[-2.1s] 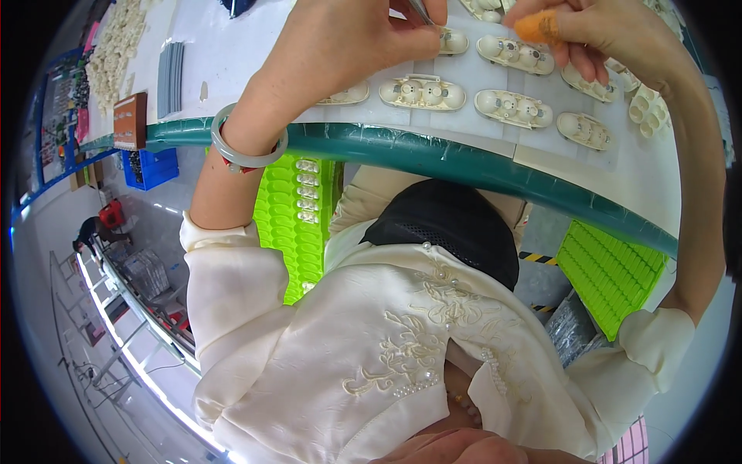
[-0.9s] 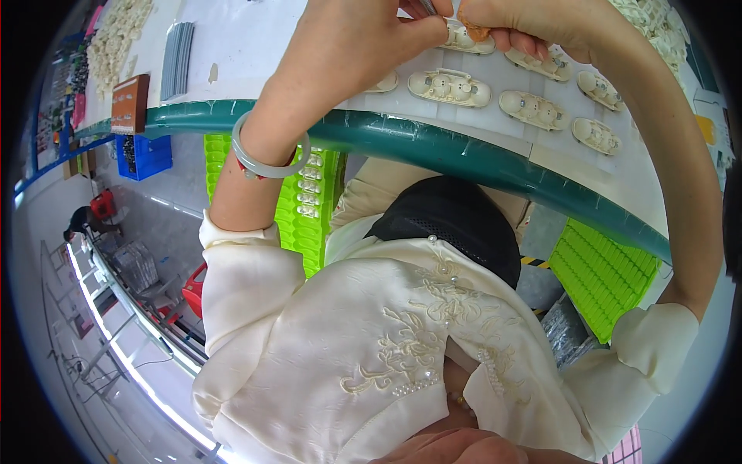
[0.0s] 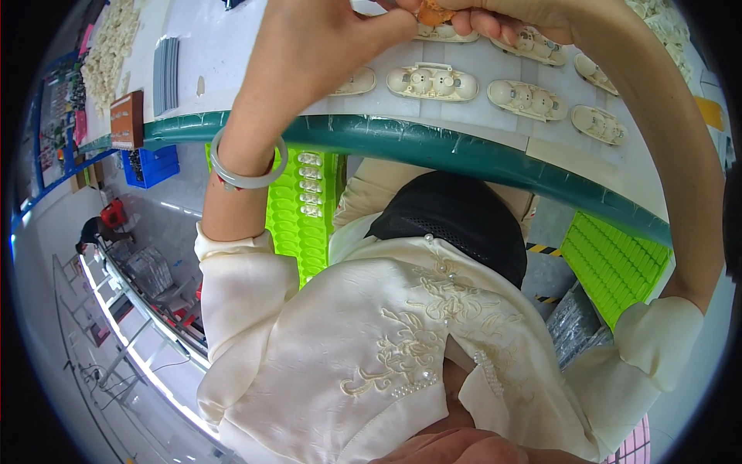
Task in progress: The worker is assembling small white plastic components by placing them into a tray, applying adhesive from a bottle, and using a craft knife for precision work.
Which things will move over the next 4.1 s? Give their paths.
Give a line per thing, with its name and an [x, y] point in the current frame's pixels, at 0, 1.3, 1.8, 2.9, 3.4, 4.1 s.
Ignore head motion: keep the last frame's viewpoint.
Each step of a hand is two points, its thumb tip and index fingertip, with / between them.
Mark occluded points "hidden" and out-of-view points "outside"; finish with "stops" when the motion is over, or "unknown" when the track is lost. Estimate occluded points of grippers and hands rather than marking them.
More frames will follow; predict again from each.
thin silver stick of stacked disc magnets: hidden [318, 7] hidden hidden hidden [206, 98]
left hand: [405, 13]/[397, 4] [350, 16]/[327, 8] [318, 3]/outside [319, 20]/[310, 16] [316, 24]/[307, 16] [254, 92]/[245, 70]
right hand: [432, 2]/[441, 16] [428, 3]/[446, 9] [361, 10]/[373, 20] outside [343, 1]/[350, 11] outside/[347, 11]

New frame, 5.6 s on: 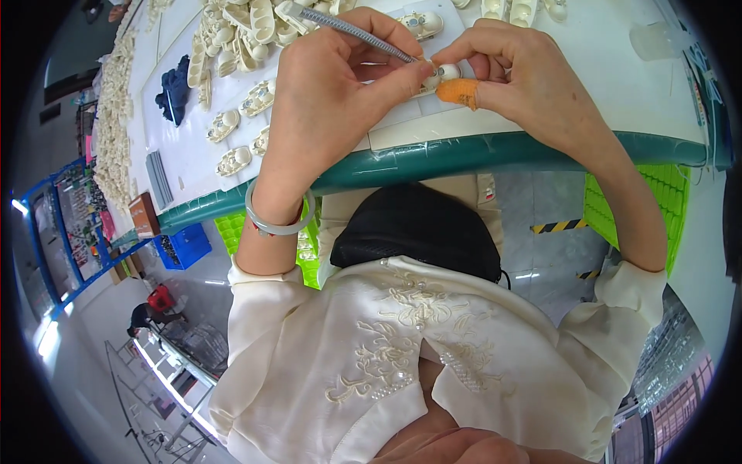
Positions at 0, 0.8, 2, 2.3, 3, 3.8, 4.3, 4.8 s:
thin silver stick of stacked disc magnets: [357, 34] hidden [358, 55] [362, 56] [259, 95] [312, 78] [314, 75] [285, 96]
left hand: [420, 74]/[409, 57] [352, 26]/[331, 9] [393, 76]/[381, 67] [398, 81]/[385, 71] [318, 102]/[306, 84] [342, 98]/[330, 90] [345, 101]/[337, 89] [332, 117]/[322, 104]
right hand: [454, 91]/[451, 63] [432, 65]/[445, 72] [424, 61]/[425, 68] [427, 59]/[428, 66] [430, 64]/[450, 70] [378, 77]/[402, 66] [357, 87]/[371, 93] [361, 85]/[378, 94]

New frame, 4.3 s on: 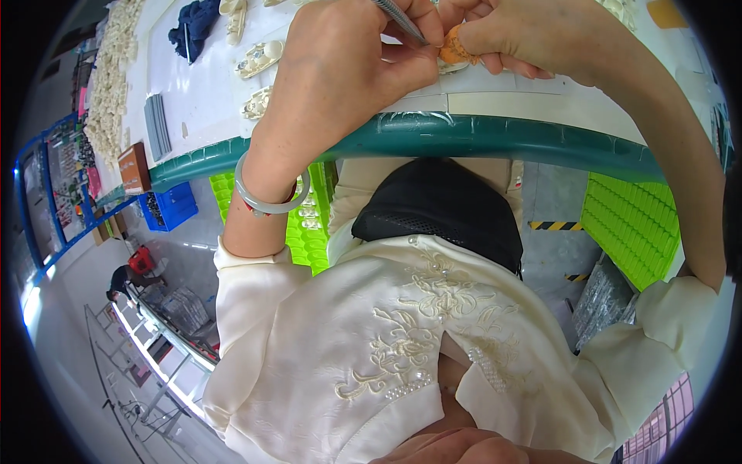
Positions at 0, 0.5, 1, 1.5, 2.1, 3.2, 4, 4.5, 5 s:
thin silver stick of stacked disc magnets: [400, 17] [356, 33] [349, 30] [224, 61] [288, 47] [301, 46] [275, 64] [271, 74] [275, 74]
left hand: [429, 54]/[424, 39] [410, 67]/[398, 51] [406, 59]/[394, 48] [282, 58]/[267, 40] [332, 73]/[320, 54] [339, 71]/[330, 60] [319, 77]/[312, 66] [321, 82]/[307, 78] [320, 84]/[312, 80]
right hand: [449, 42]/[453, 54] [452, 41]/[467, 56] [432, 46]/[425, 49] [415, 40]/[440, 52] [430, 52]/[439, 54] [355, 63]/[362, 66] [353, 61]/[370, 61] [350, 64]/[366, 67] [343, 60]/[357, 60]

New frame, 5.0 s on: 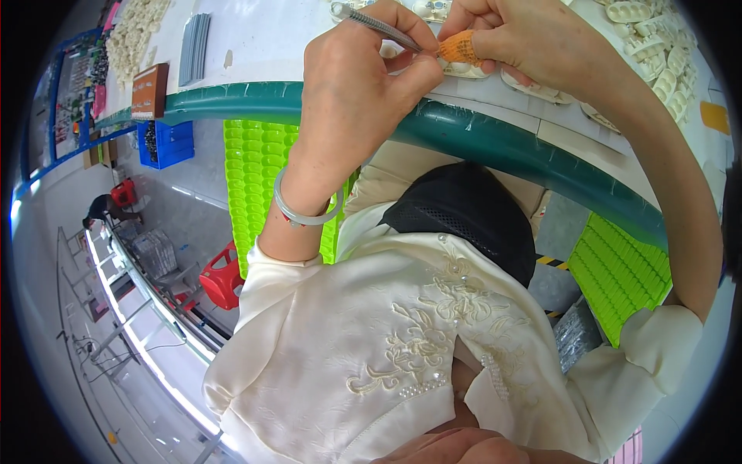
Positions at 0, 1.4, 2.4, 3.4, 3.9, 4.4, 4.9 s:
thin silver stick of stacked disc magnets: [379, 28] [388, 28] [240, 43] [296, 40] [302, 43] [317, 36] [323, 33]
left hand: [423, 58]/[417, 50] [428, 58]/[420, 48] [333, 12]/[310, 8] [349, 51]/[341, 34] [366, 35]/[356, 20] [366, 55]/[356, 40] [365, 52]/[355, 43]
right hand: [457, 45]/[464, 50] [482, 52]/[493, 55] [451, 44]/[476, 59] [463, 47]/[477, 51] [466, 46]/[484, 53] [460, 52]/[477, 58] [401, 19]/[411, 27]

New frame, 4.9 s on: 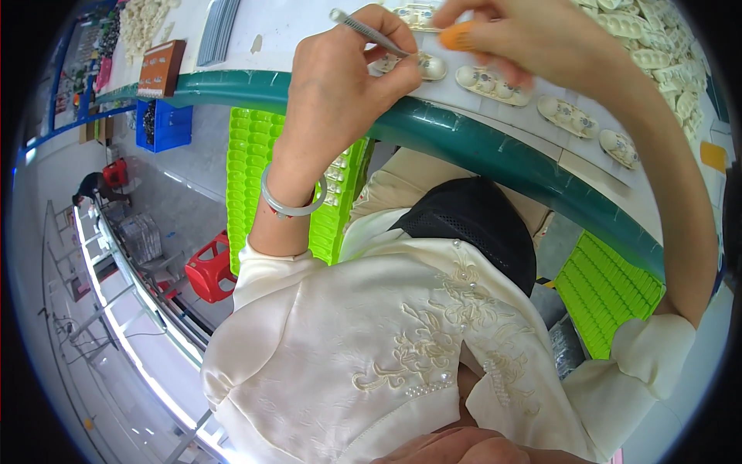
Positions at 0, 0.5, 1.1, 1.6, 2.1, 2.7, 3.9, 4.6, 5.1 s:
thin silver stick of stacked disc magnets: [371, 34] [378, 39] [353, 39] [343, 42] [351, 42] [266, 50] [311, 26] outside outside
left hand: [410, 61]/[401, 50] [415, 64]/[407, 56] [398, 61]/[391, 49] [390, 61]/[382, 55] [394, 63]/[389, 55] [321, 36]/[311, 37] [325, 10]/outside outside [590, 138]/[605, 130]
right hand: [454, 36]/[457, 45] [441, 52]/[444, 66] [441, 53]/[454, 58] [413, 47]/[423, 58] [429, 43]/[435, 55] [380, 42]/[398, 50] [625, 174]/[625, 139] [616, 198]/[640, 154] [586, 181]/[613, 172]

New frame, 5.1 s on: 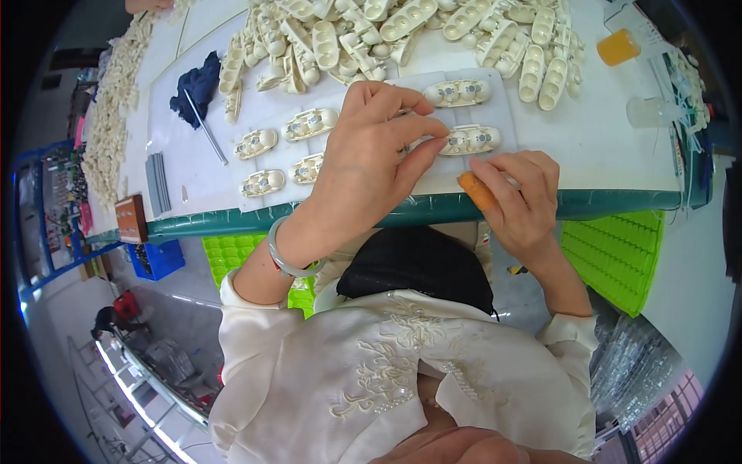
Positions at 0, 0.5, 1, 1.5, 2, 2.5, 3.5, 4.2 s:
left hand: [433, 147]/[440, 130] [426, 139]/[431, 134] [436, 142]/[435, 140] [436, 144]/[434, 142] [437, 143]/[433, 140] [439, 146]/[438, 142] [433, 149]/[427, 145] [433, 145]/[423, 144]
right hand: [469, 182]/[477, 161] [455, 181]/[464, 159] [452, 180]/[460, 157] [448, 178]/[458, 156] [448, 178]/[459, 154] [446, 174]/[461, 155] [457, 172]/[475, 149] [450, 174]/[462, 150]

